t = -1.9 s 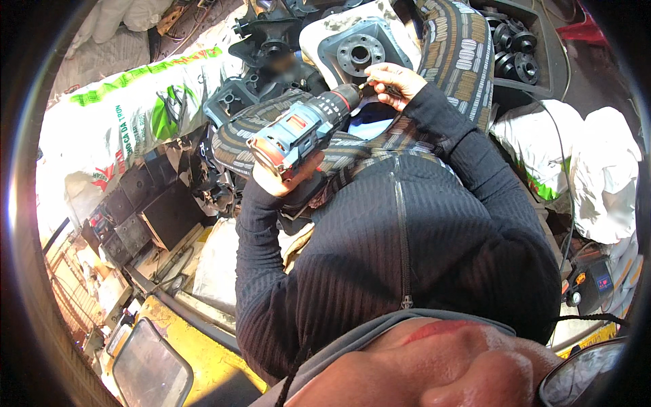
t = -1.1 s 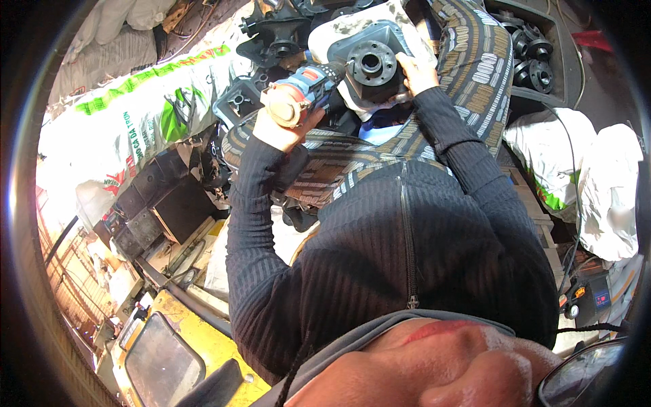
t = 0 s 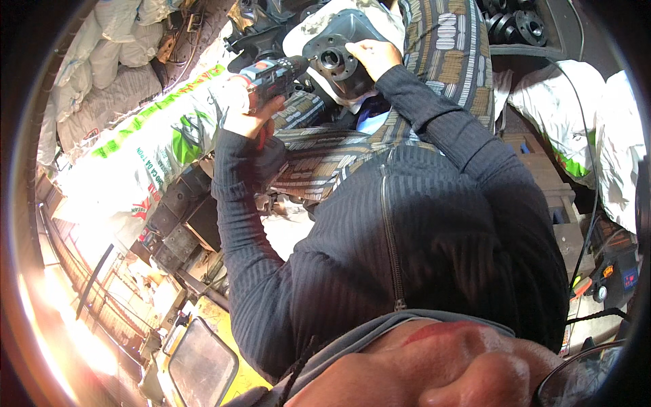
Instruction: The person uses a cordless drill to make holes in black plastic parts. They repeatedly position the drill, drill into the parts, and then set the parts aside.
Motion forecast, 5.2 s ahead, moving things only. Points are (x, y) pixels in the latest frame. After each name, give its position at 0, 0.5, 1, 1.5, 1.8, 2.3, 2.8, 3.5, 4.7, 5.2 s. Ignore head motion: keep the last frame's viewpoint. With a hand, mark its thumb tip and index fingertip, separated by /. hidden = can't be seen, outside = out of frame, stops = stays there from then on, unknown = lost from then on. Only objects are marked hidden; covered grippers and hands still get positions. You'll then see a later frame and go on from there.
blue and red cordless drill: (263, 82) (275, 69) (281, 67) (294, 125) (303, 125) (289, 124) (278, 136) (284, 139) (291, 103) (301, 98)
handful of small silver screws: hidden hidden hidden (389, 61) (389, 70) (384, 77) (388, 79) (384, 86) hidden hidden
left hand: (280, 99)/(272, 77) (290, 91)/(281, 70) (298, 88)/(284, 61) (319, 144)/(311, 131) (327, 146)/(319, 125) (316, 150)/(308, 127) (307, 158)/(300, 148) (305, 156)/(297, 145) (305, 124)/(297, 107) (303, 121)/(297, 104)
right hand: (348, 47)/(354, 49) (356, 49)/(364, 52) (359, 49)/(367, 50) (386, 33)/(360, 39) (384, 40)/(351, 49) (373, 50)/(355, 54) (368, 60)/(358, 57) (362, 70)/(353, 72) (355, 40)/(359, 41) (354, 39)/(359, 41)

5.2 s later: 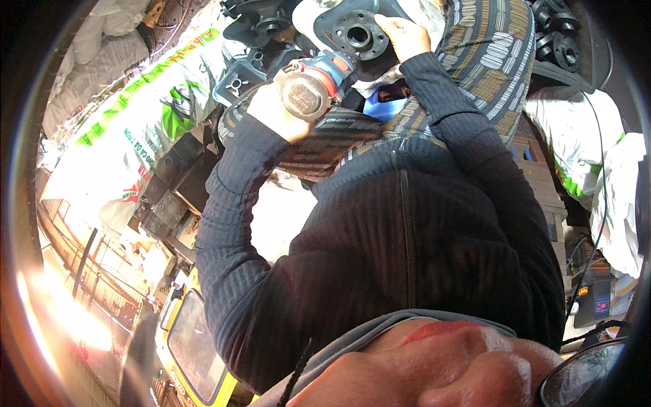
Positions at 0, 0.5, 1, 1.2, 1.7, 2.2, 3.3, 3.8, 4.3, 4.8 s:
blue and red cordless drill: (314, 85) (313, 80) (303, 103) (314, 113) (307, 117) (295, 115) (321, 74) (326, 74) (333, 73) (345, 67)
handful of small silver screws: hidden hidden (412, 53) (406, 65) (403, 65) (401, 70) hidden hidden hidden hidden
left hand: (316, 112)/(309, 91) (322, 101)/(312, 79) (334, 139)/(326, 124) (346, 143)/(337, 116) (337, 144)/(327, 117) (325, 143)/(315, 125) (333, 107)/(326, 76) (327, 106)/(327, 73) (326, 104)/(328, 66) (338, 89)/(338, 45)
right hand: (377, 21)/(381, 22) (377, 23)/(380, 24) (410, 21)/(384, 20) (407, 27)/(368, 40) (394, 31)/(365, 46) (376, 45)/(368, 50) (381, 44)/(380, 54) (375, 47)/(383, 62) (374, 47)/(381, 60) (372, 51)/(381, 62)

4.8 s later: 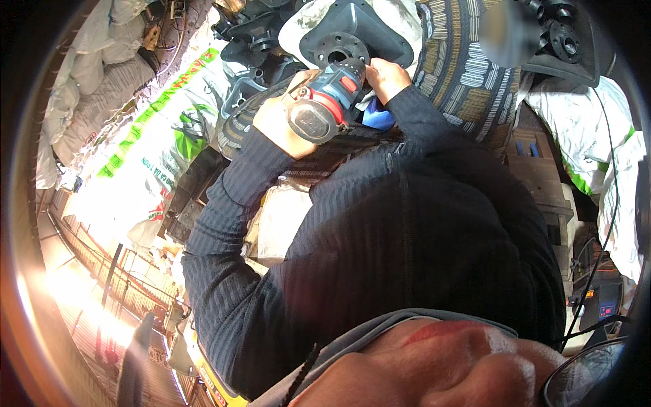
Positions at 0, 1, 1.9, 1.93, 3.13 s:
blue and red cordless drill: (325, 101) (316, 154) (298, 157) (298, 157) (297, 80)
left hand: (322, 122)/(316, 81) (338, 176)/(319, 146) (323, 177)/(311, 157) (324, 175)/(311, 156) (301, 113)/(291, 89)
right hand: (359, 67)/(371, 76) (391, 50)/(356, 62) (364, 67)/(358, 77) (363, 65)/(358, 75) (369, 52)/(372, 47)

